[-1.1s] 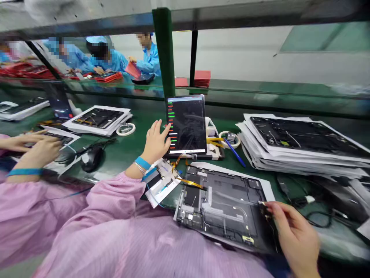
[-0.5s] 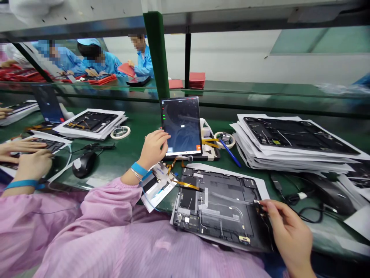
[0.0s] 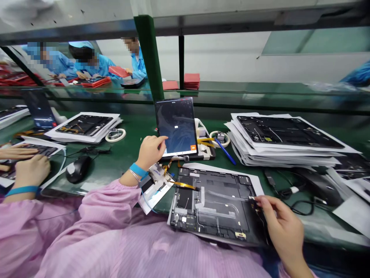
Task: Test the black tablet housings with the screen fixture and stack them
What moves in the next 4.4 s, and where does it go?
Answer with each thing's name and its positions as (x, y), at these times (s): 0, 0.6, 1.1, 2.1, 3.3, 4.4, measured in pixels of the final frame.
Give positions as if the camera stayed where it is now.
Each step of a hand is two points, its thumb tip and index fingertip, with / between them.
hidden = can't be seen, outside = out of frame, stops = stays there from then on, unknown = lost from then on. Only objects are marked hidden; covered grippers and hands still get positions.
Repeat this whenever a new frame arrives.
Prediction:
black tablet housing on white paper: (216, 205) (215, 204) (215, 204) (216, 204) (207, 204) hidden
black USB cable: (302, 208) (303, 209) (303, 208) (292, 211) stops
left hand: (164, 142)/(168, 139) (189, 157)/(197, 149) (171, 154)/(176, 151) (194, 188)/(194, 193) (190, 168)/(186, 168) unknown
right hand: (262, 199)/(258, 199) (262, 200)/(257, 200) (262, 200)/(257, 200) (274, 233)/(280, 233) (278, 216)/(274, 208) unknown

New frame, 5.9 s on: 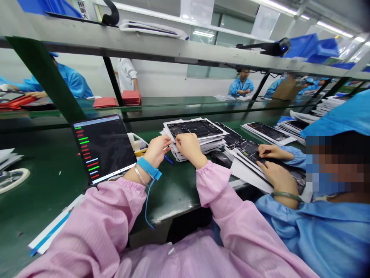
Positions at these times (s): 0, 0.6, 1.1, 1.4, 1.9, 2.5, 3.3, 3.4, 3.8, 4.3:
black tablet housing on white paper: (194, 128) (193, 128) (196, 125) (200, 124) (177, 177) (159, 198) (146, 200) stops
orange flex ribbon cable: hidden hidden hidden hidden hidden (95, 183) (117, 189) stops
left hand: (170, 138)/(169, 137) (173, 139)/(173, 138) (178, 125)/(177, 127) (180, 120)/(182, 118) (117, 184)/(123, 179) (115, 174)/(115, 175) (131, 190)/(134, 193) stops
right hand: (177, 140)/(177, 144) (176, 144)/(175, 142) (177, 135)/(176, 136) (181, 138)/(181, 134) (207, 167)/(203, 161) (181, 183)/(179, 175) (138, 193)/(139, 192) (138, 193)/(139, 192) (139, 191)/(142, 192) (139, 191)/(142, 191)

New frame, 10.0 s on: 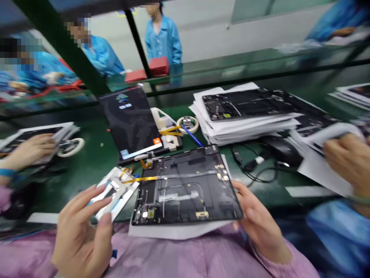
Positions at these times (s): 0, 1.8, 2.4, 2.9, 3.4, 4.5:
black tablet housing on white paper: (185, 189) (189, 196) (187, 194) (193, 203) (190, 199) (202, 199)
black USB cable: (261, 176) (264, 183) (266, 183) (271, 188) (272, 186) (279, 193)
left hand: (116, 212)/(117, 189) (108, 212)/(103, 190) (139, 223)/(144, 210) (208, 206)/(216, 184) (217, 165)/(208, 165) (221, 161)/(212, 164)
right hand: (248, 212)/(229, 186) (242, 194)/(234, 187) (242, 199)/(235, 191) (245, 202)/(236, 195) (243, 197)/(235, 194) (240, 197)/(231, 192)

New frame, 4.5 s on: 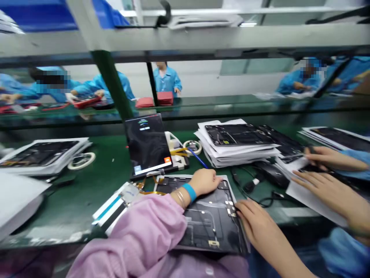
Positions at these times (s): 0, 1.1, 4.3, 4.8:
black tablet housing on white paper: (202, 216) (200, 212) (193, 203) (193, 203)
left hand: (218, 177)/(210, 181) (219, 177)/(209, 181) (82, 252)/(93, 232) outside

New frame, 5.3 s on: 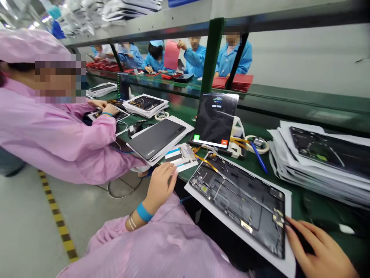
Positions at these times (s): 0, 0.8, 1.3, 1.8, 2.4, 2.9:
pile of dark tablet covers with paper sheets: (157, 139) (157, 139) (158, 138) (158, 138) (155, 137) (153, 131)
black USB cable: hidden outside (344, 266) (290, 238) stops
left hand: (176, 171)/(179, 165) (154, 174)/(149, 167) (140, 155)/(141, 154) (144, 158)/(144, 157) (144, 157)/(145, 156) (140, 146)/(141, 146)

